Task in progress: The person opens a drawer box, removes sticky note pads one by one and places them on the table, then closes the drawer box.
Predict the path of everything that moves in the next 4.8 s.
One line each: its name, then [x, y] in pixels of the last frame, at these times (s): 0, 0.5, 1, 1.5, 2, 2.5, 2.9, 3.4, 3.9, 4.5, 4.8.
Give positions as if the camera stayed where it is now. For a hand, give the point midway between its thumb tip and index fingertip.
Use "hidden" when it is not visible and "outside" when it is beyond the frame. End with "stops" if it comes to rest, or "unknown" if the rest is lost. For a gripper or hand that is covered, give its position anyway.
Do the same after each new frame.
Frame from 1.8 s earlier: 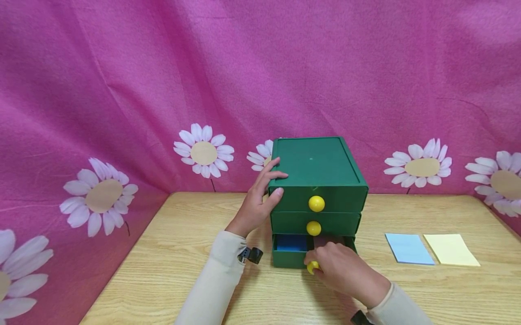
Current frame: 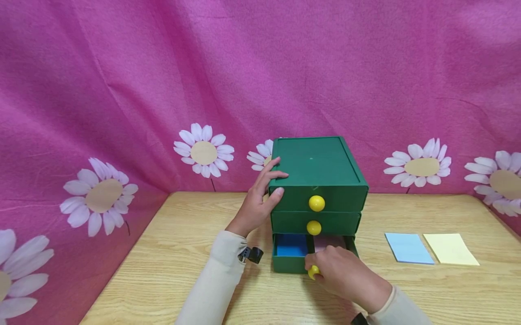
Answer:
green drawer with yellow knob: [312, 257] [311, 258] [312, 260] [312, 262] [312, 264] [312, 265] [312, 266] [313, 266] [312, 267] [313, 269] [313, 272]
right hand: [313, 271] [313, 273] [312, 278] [312, 282] [313, 286] [312, 290] [312, 290] [313, 291] [312, 291] [314, 300] [313, 306]

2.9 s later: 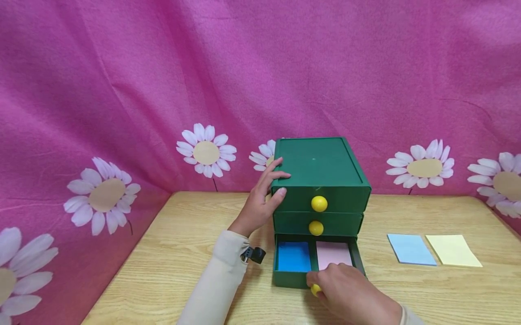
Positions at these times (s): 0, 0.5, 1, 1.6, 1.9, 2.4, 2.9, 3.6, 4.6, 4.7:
green drawer with yellow knob: [314, 266] [315, 267] [314, 267] [315, 270] [316, 272] [316, 281] [316, 285] stops
pink sticky note pad: [334, 255] [334, 255] [334, 255] [334, 255] [334, 255] [334, 255] [334, 255] [334, 255] [333, 284] [332, 284]
right hand: [314, 291] [315, 292] [315, 292] [316, 301] [315, 306] [312, 317] outside outside [328, 286] [327, 287]

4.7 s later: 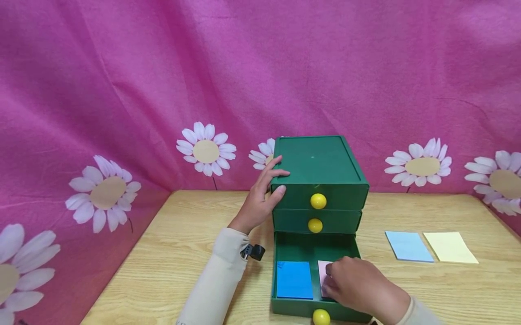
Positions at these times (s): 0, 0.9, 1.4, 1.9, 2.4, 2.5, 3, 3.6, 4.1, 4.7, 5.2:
pink sticky note pad: [332, 279] [324, 261] [323, 259] [323, 258] [324, 259] [324, 258] [324, 255] [324, 253] [341, 256] [369, 259] [400, 261]
right hand: [326, 284] [321, 269] [319, 266] [321, 267] [322, 266] [322, 266] [325, 263] [326, 262] [347, 272] [370, 274] [399, 269]

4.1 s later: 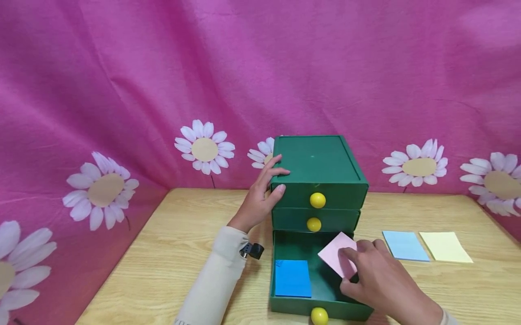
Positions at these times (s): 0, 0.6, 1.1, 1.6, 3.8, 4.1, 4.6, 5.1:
pink sticky note pad: [340, 255] [368, 258] [398, 260] [432, 257] [469, 282] stops
right hand: [345, 271] [367, 272] [396, 268] [424, 260] [457, 282] unknown

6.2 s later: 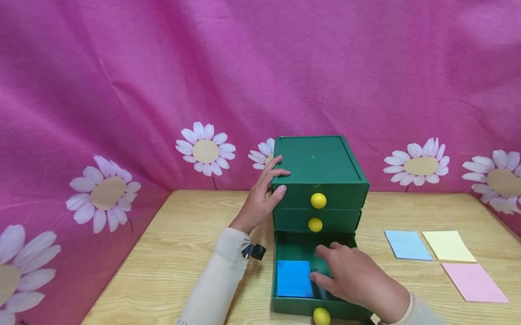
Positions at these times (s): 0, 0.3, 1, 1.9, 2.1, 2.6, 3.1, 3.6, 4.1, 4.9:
bright blue sticky note pad: [294, 278] [294, 278] [292, 278] [292, 277] [293, 277] [294, 271] [297, 263] [297, 262] [298, 262] [306, 272]
right hand: [314, 265] [299, 270] [287, 268] [283, 271] [286, 272] [285, 268] [292, 262] [298, 263] [300, 267] [312, 275]

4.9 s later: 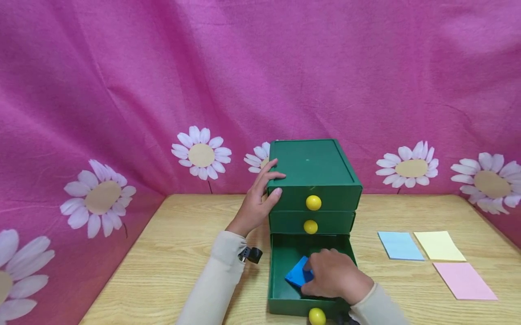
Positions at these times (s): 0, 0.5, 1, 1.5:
bright blue sticky note pad: [302, 274] [313, 257] [325, 253] [340, 250]
right hand: [308, 277] [316, 259] [326, 252] [339, 248]

